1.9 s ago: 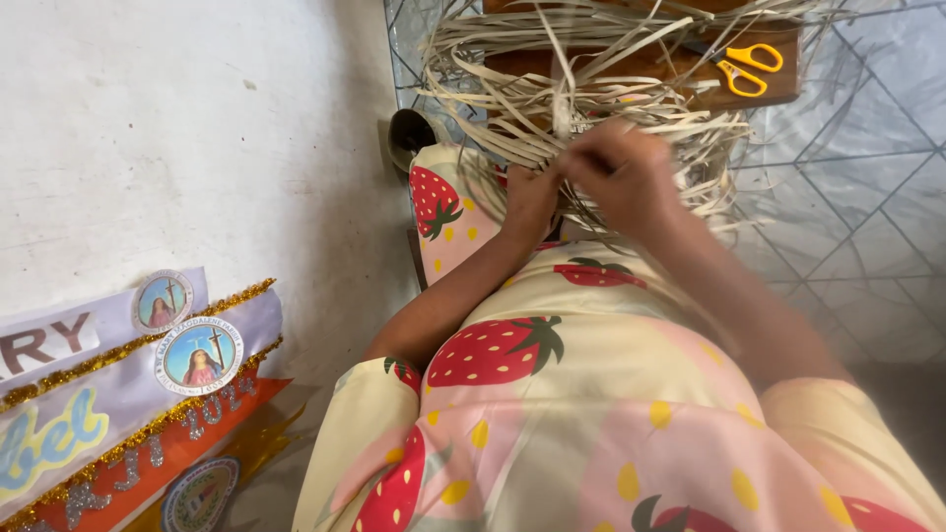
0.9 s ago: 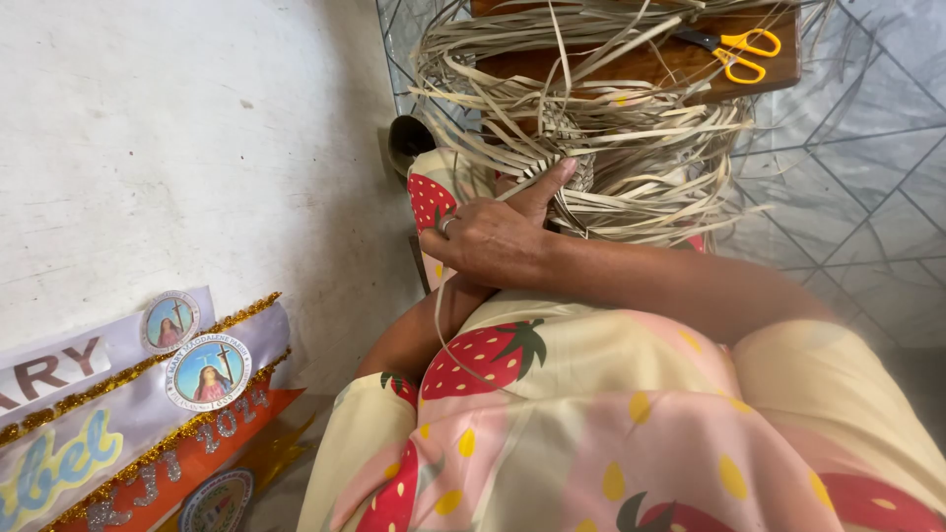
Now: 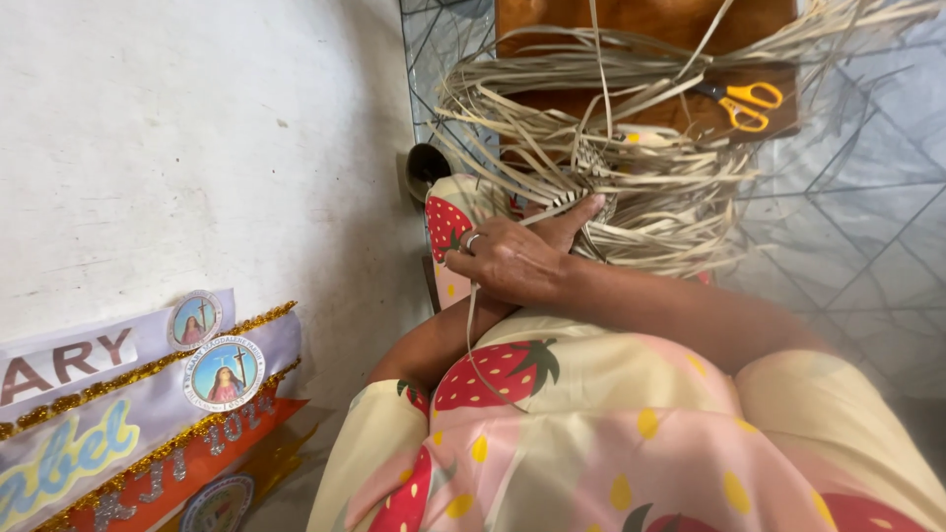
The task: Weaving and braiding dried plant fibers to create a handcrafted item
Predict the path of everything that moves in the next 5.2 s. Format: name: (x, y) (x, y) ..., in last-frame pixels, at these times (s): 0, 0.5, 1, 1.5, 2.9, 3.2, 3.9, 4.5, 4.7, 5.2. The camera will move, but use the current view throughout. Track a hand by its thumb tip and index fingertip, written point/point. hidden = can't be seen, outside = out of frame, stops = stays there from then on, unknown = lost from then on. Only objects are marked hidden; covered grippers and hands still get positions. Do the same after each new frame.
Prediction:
partly woven palm-fiber piece with loose strands: (588, 189) (592, 190) (598, 191) (591, 195) (588, 201) (592, 205) (617, 210) (599, 222) stops
left hand: (660, 111)/(626, 162) (600, 185)/(578, 203) (595, 199)/(593, 189) (582, 207)/(588, 199) (587, 222)/(582, 210) (602, 226)/(602, 216) (613, 217)/(613, 206) (563, 210)/(548, 203) (558, 228)/(545, 225) (580, 211)/(571, 194)
right hand: (462, 259)/(457, 260) (623, 198)/(623, 192) (620, 177)/(626, 177) (614, 185)/(611, 175) (614, 187)/(598, 190) (606, 196)/(586, 197) (633, 215)/(624, 197) (612, 220)/(617, 209) (614, 220)/(616, 211) (595, 225)/(598, 214)

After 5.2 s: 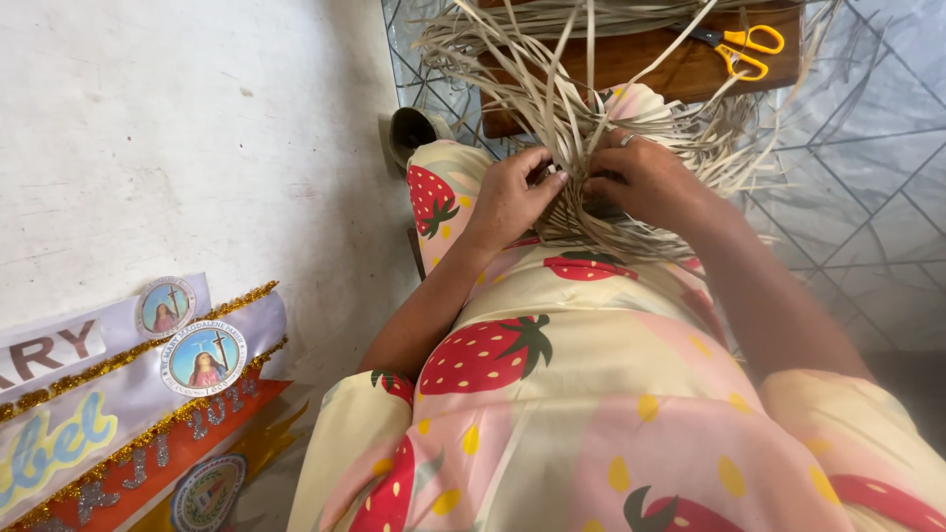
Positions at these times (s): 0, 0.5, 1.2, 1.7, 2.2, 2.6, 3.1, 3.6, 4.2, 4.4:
partly woven palm-fiber piece with loose strands: (581, 180) (582, 175) (564, 197) (570, 197) (559, 201) (539, 213) (527, 216) (529, 219) (540, 205) (544, 149)
left hand: (567, 170)/(557, 153) (563, 165)/(566, 189) (521, 205)/(509, 185) (566, 197)/(550, 199) (546, 205)/(535, 208) (538, 225)/(519, 202) (501, 231)/(491, 211) (497, 229)/(496, 230) (525, 225)/(519, 226) (528, 183)/(527, 182)
right hand: (585, 185)/(588, 173) (594, 175)/(598, 160) (576, 198)/(587, 191) (577, 198)/(586, 191) (555, 205)/(557, 195) (543, 221)/(549, 210) (539, 219)/(553, 214) (538, 221)/(555, 216) (566, 210)/(529, 179) (581, 131)/(533, 106)

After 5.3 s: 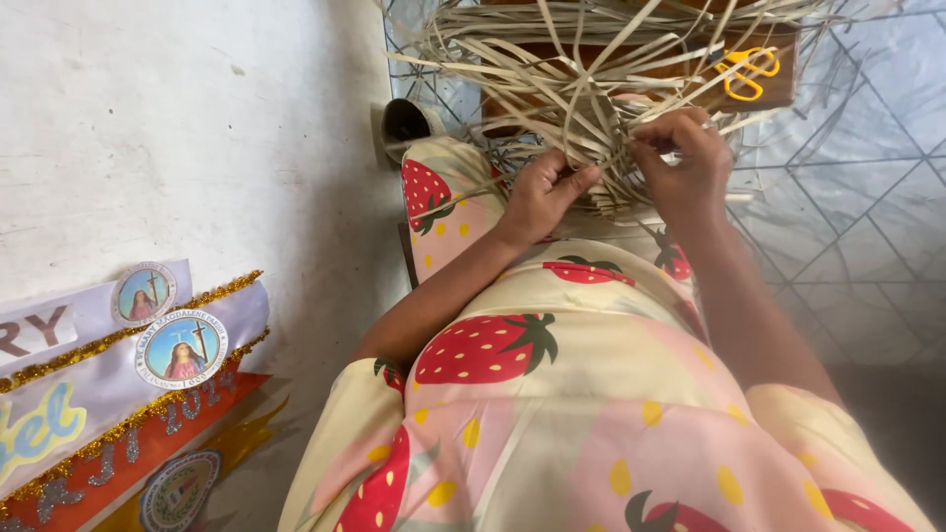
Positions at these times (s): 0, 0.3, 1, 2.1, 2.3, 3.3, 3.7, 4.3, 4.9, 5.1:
partly woven palm-fiber piece with loose strands: (599, 142) (592, 136) (597, 146) (603, 147) (604, 123) (619, 140) (618, 142) (610, 136) stops
left hand: (598, 171)/(593, 173) (594, 176)/(582, 186) (586, 179)/(571, 184) (575, 191)/(566, 195) (573, 172)/(567, 174) (604, 169)/(603, 171) (606, 176)/(609, 176) (601, 178)/(600, 171) (592, 169)/(587, 167) (603, 174)/(592, 173)
right hand: (629, 143)/(638, 133) (577, 172)/(590, 163) (603, 218)/(607, 217) (622, 164)/(622, 135) (617, 117)/(631, 105) (618, 189)/(627, 181) (609, 208)/(614, 197) (609, 230)/(611, 201) (625, 193)/(643, 188) (602, 218)/(612, 208)

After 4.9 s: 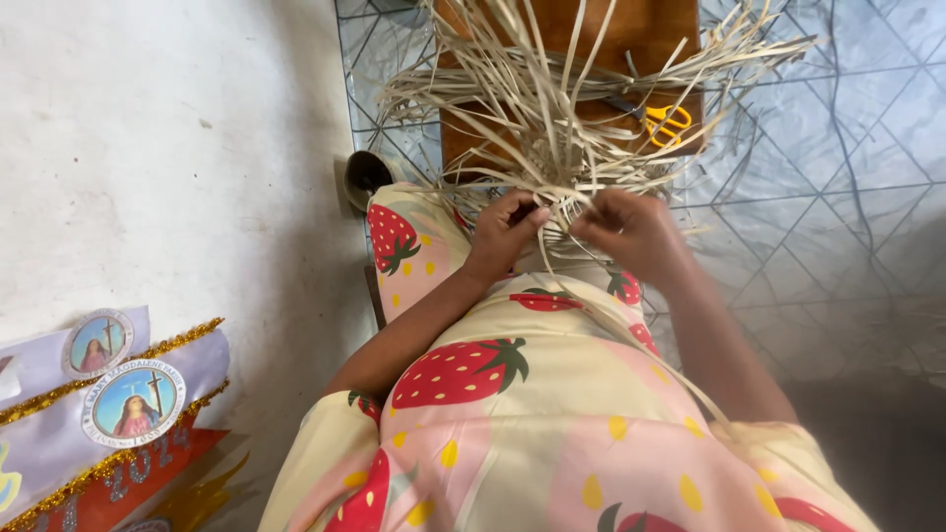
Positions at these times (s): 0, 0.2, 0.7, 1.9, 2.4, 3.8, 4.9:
partly woven palm-fiber piece with loose strands: (562, 174) (561, 177) (562, 180) (556, 180) (553, 185) (553, 190) (535, 179)
left hand: (545, 210)/(541, 208) (555, 213)/(545, 213) (544, 214)/(534, 214) (550, 213)/(547, 205) (555, 224)/(547, 218) (535, 203)/(517, 200) (529, 199)/(525, 192)
right hand: (575, 228)/(590, 224) (558, 252)/(566, 243) (612, 253)/(628, 225) (566, 230)/(567, 217) (553, 222)/(555, 221) (577, 225)/(595, 214) (548, 213)/(558, 207)

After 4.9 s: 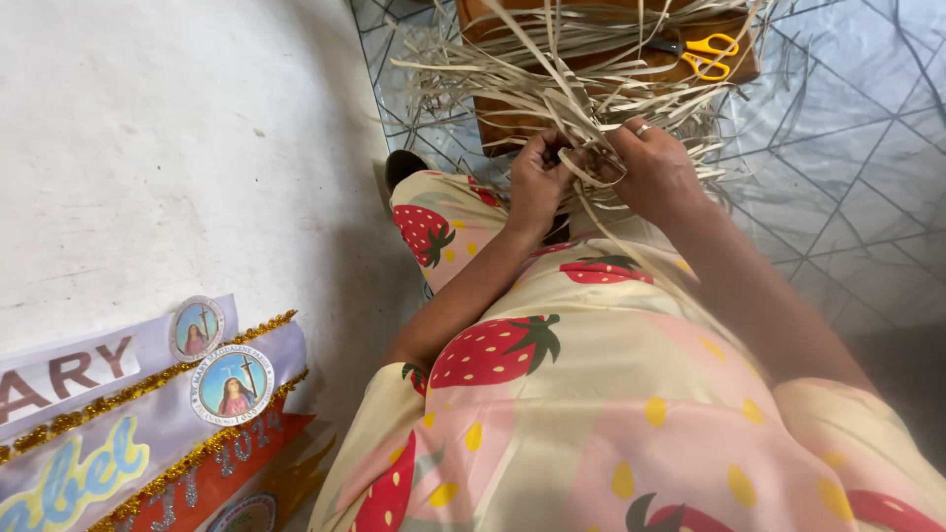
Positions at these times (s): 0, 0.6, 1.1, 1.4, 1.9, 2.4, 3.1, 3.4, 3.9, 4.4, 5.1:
partly woven palm-fiber piece with loose strands: (582, 124) (592, 126) (592, 124) (570, 127) (562, 139) (572, 154) (569, 163) (560, 156) (559, 158) (561, 161) (564, 171)
left hand: (580, 145)/(573, 140) (589, 151)/(587, 140) (589, 161)/(588, 146) (567, 162)/(564, 153) (550, 167)/(537, 166) (563, 175)/(555, 164) (558, 172)/(555, 169) (558, 184)/(554, 179) (550, 183)/(549, 173) (553, 188)/(553, 178) (563, 181)/(558, 169)
right hand: (600, 158)/(610, 149) (608, 179)/(619, 181) (620, 167)/(631, 143) (580, 171)/(598, 146) (586, 189)/(602, 169) (591, 188)/(603, 166) (576, 208)/(595, 194) (572, 195)/(570, 177) (574, 181)/(587, 170) (593, 180)/(611, 158) (598, 213)/(600, 188)

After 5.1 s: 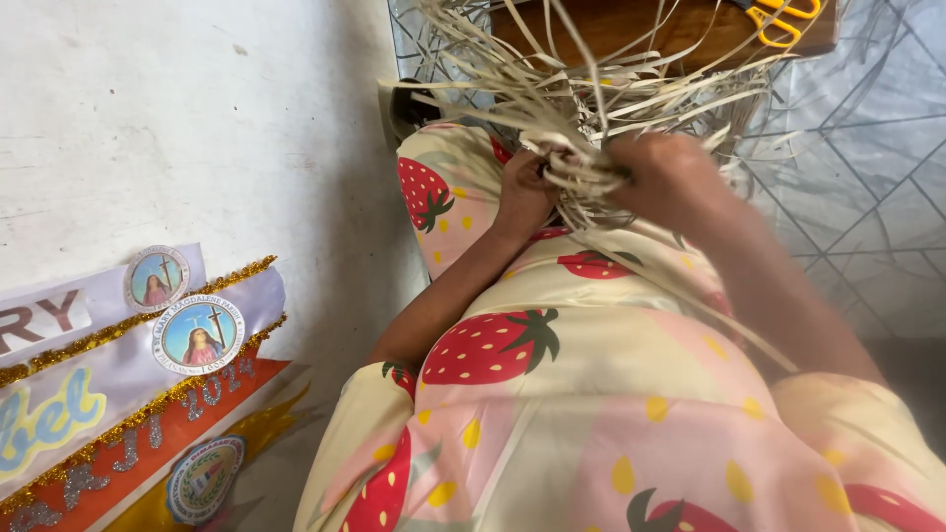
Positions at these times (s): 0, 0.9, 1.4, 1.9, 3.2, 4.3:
partly woven palm-fiber piece with loose strands: (579, 145) (570, 131) (578, 144) (580, 141) (544, 155) (584, 132)
left hand: (575, 157)/(573, 142) (572, 163)/(560, 180) (559, 154)/(559, 145) (565, 155)/(571, 151) (310, 114)/(325, 115) (586, 164)/(582, 148)
right hand: (609, 198)/(615, 171) (581, 140)/(583, 125) (598, 186)/(604, 161) (599, 192)/(602, 145) (598, 210)/(594, 204) (573, 79)/(574, 68)

